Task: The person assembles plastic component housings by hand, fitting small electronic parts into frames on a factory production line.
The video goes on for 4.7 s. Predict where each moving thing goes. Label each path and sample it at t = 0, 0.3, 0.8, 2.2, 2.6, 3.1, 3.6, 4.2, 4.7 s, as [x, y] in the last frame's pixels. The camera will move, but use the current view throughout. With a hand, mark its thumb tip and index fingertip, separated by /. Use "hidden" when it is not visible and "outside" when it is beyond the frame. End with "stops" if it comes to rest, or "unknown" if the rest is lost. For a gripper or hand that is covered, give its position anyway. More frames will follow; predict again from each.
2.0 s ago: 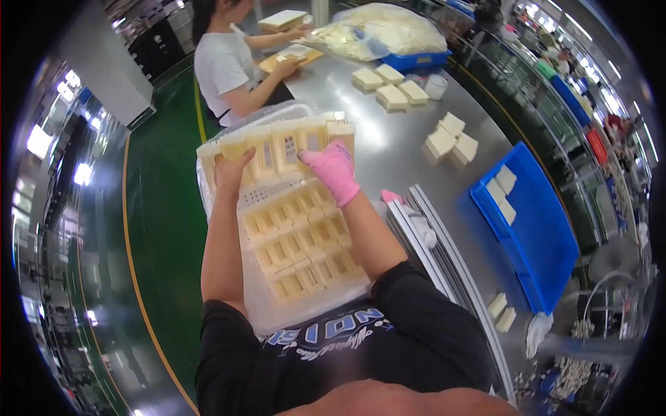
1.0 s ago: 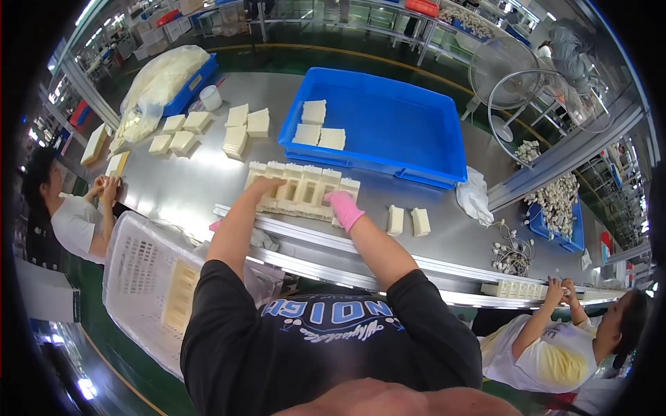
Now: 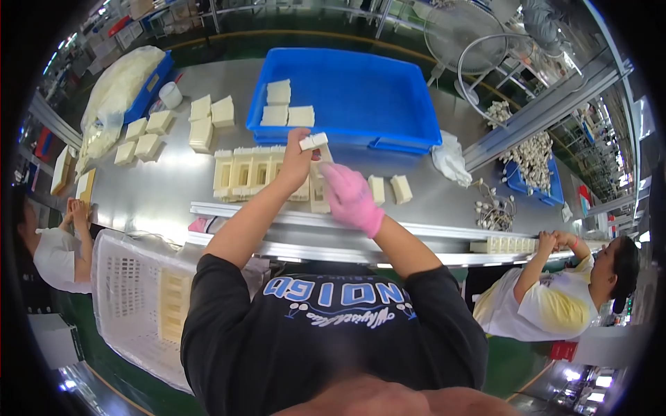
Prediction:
cream plastic housing: [316, 158] [371, 169] [356, 172] [413, 231] [484, 245] stops
cream plastic housing: [321, 196] [321, 196] [321, 196] [321, 196] [324, 178] [370, 173] [380, 172] [381, 170] [385, 177]
cream pleated insert: [401, 189] [397, 186] [402, 172] hidden hidden hidden hidden hidden hidden
cream pleated insert: hidden hidden hidden hidden hidden [398, 188] [370, 205] [372, 180] [373, 183]
left hand: [311, 148]/[311, 130] [363, 158]/[365, 152] [351, 161]/[350, 165] [380, 208]/[385, 206] [322, 195]/[322, 194] [356, 164]/[354, 162] [363, 166]/[364, 171] [358, 165]/[367, 163] [373, 177]/[369, 170]
right hand: [331, 185]/[324, 164] [392, 191]/[399, 174] [395, 176]/[402, 168] [413, 222]/[411, 198] [431, 213]/[440, 202] [399, 195]/[406, 181] [377, 204]/[372, 196] [375, 185]/[385, 166] [380, 190]/[378, 170]

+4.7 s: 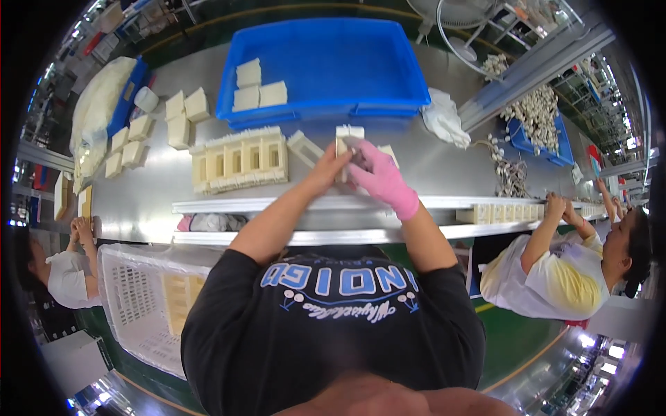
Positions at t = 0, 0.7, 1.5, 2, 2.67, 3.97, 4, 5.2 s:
cream plastic housing: [350, 151] [431, 213] [470, 215] [470, 215] [470, 215] hidden hidden hidden
cream plastic housing: [305, 149] [309, 155] [337, 145] [341, 146] [346, 143] hidden hidden hidden
cream plastic housing: hidden hidden hidden hidden hidden [274, 153] [271, 154] [346, 145]
cream pleated insert: hidden hidden [383, 159] [357, 156] [349, 153] hidden hidden hidden
left hand: [349, 149]/[347, 141] [306, 141]/[303, 131] [335, 131]/[341, 129] [340, 140]/[340, 140] [336, 140]/[345, 135] [269, 137]/[274, 129] [268, 137]/[272, 130] [343, 143]/[343, 143]
right hand: [355, 164]/[351, 141] [437, 199]/[442, 196] [383, 165]/[388, 155] [364, 154]/[365, 158] [352, 160]/[362, 136] [430, 180]/[433, 171] [424, 175]/[426, 165] [354, 153]/[356, 157]

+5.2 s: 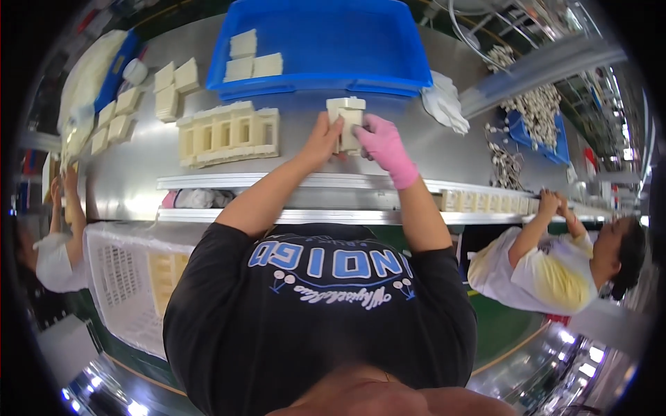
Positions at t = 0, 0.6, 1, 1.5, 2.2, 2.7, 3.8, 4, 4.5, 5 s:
cream plastic housing: [344, 122] [347, 113] [348, 124] [378, 192] hidden hidden hidden hidden hidden hidden
cream plastic housing: [266, 133] [266, 133] [266, 133] [266, 133] [307, 128] [347, 121] [345, 112] [347, 113] [352, 123] [393, 189]
cream pleated insert: hidden hidden [386, 137] [386, 137] [383, 137] [353, 132] [350, 124] [347, 122] [349, 128] hidden
left hand: [342, 120]/[342, 120] [335, 112]/[344, 109] [343, 120]/[347, 115] [352, 166]/[359, 167] [303, 125]/[305, 123] [341, 114]/[345, 115] [329, 105]/[346, 105] [333, 110]/[345, 106] [350, 123]/[351, 115] [339, 147]/[341, 137]
right hand: [353, 131]/[354, 135] [353, 131]/[365, 108] [349, 141]/[354, 114] [386, 182]/[383, 150] [382, 143]/[386, 133] [356, 132]/[356, 132] [352, 132]/[368, 107] [349, 132]/[363, 107] [352, 143]/[353, 116] [384, 176]/[391, 153]

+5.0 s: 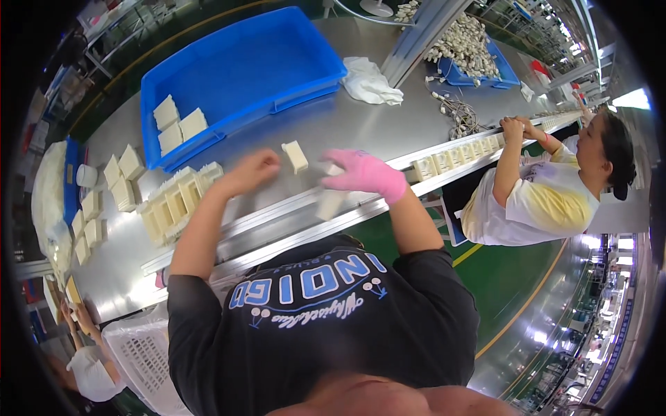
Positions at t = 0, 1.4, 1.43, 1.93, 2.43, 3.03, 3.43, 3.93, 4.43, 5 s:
cream plastic housing: [213, 177] [270, 148] [270, 148] [268, 142] [279, 157] [292, 172] [390, 182] hidden hidden hidden
cream plastic housing: hidden hidden hidden hidden hidden hidden hidden [188, 161] [256, 147] [267, 146]
cream pleated insert: [296, 157] [277, 151] [275, 153] [272, 152] [283, 160] hidden hidden hidden hidden hidden
cream pleated insert: hidden hidden hidden hidden hidden hidden [294, 159] [293, 157] [280, 158] [263, 159]
left hand: [278, 172]/[277, 162] [265, 145]/[269, 147] [264, 146]/[269, 146] [259, 147]/[266, 138] [284, 158]/[279, 144] [299, 173]/[302, 164] [205, 171]/[199, 151] [180, 152]/[179, 143] [250, 141]/[253, 140] [258, 148]/[262, 139]
right hand: [325, 183]/[326, 157] [278, 157]/[281, 155] [276, 157]/[280, 148] [276, 156]/[278, 132] [296, 152]/[290, 134] [300, 171]/[283, 132] [376, 175]/[378, 161] [294, 158]/[297, 146] [285, 149]/[286, 151] [275, 157]/[275, 133]

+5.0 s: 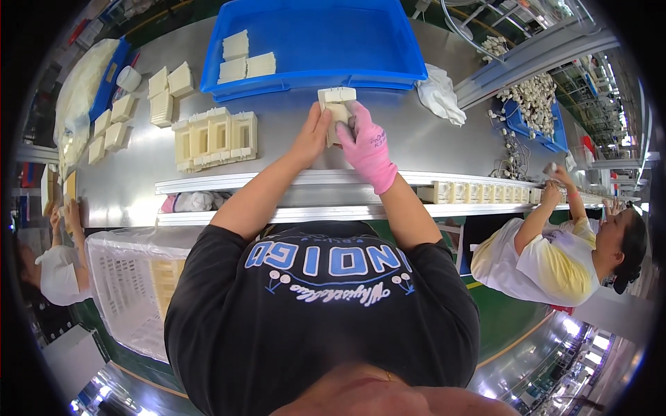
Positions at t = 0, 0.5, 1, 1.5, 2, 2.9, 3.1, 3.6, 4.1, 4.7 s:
cream plastic housing: [337, 112] [345, 135] [425, 191] hidden hidden hidden hidden hidden hidden hidden
cream plastic housing: [245, 135] [245, 135] [245, 135] [276, 129] [313, 114] [329, 108] [330, 105] [334, 115] [361, 175] hidden
cream plastic housing: hidden hidden hidden hidden [246, 132] [246, 132] [246, 132] [246, 132] [246, 132] [276, 124]
cream pleated insert: [337, 122] [344, 138] hidden hidden hidden hidden hidden hidden hidden hidden
cream pleated insert: hidden hidden [352, 136] [351, 136] [344, 123] [331, 117] [333, 114] [333, 122] hidden hidden
left hand: [328, 110]/[334, 104] [348, 135]/[353, 136] [249, 132]/[267, 126] [271, 126]/[275, 122] [313, 108]/[310, 108] [318, 106]/[328, 100] [318, 104]/[328, 96] [330, 115]/[333, 107] [338, 156]/[340, 152] [269, 115]/[274, 107]
right hand: [343, 125]/[352, 103] [368, 123]/[375, 91] [416, 185]/[423, 171] [355, 134]/[362, 125] [347, 122]/[351, 121] [337, 121]/[346, 97] [337, 119]/[347, 97] [337, 131]/[337, 108] [368, 161]/[363, 132] [371, 141]/[376, 130]

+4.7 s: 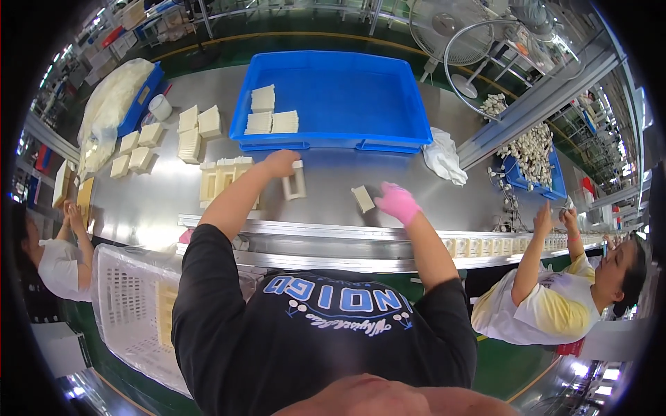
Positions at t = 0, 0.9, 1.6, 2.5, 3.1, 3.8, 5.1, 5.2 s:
cream plastic housing: [293, 180] [345, 174] [345, 177] [431, 246] stops
cream pleated insert: [363, 199] [346, 179] [344, 182] hidden hidden hidden hidden hidden
left hand: [287, 170]/[293, 163] [341, 171]/[341, 168] [343, 172]/[349, 168] [345, 199]/[347, 202] [325, 190]/[325, 191] [178, 151]/[184, 130] [192, 151]/[172, 141] [193, 145]/[173, 135]
right hand: [378, 201]/[384, 190] [350, 178]/[354, 170] [348, 184]/[345, 167] [413, 246]/[419, 230] [350, 229]/[356, 219] [358, 218]/[362, 211] [350, 214]/[358, 217] [349, 214]/[357, 217]

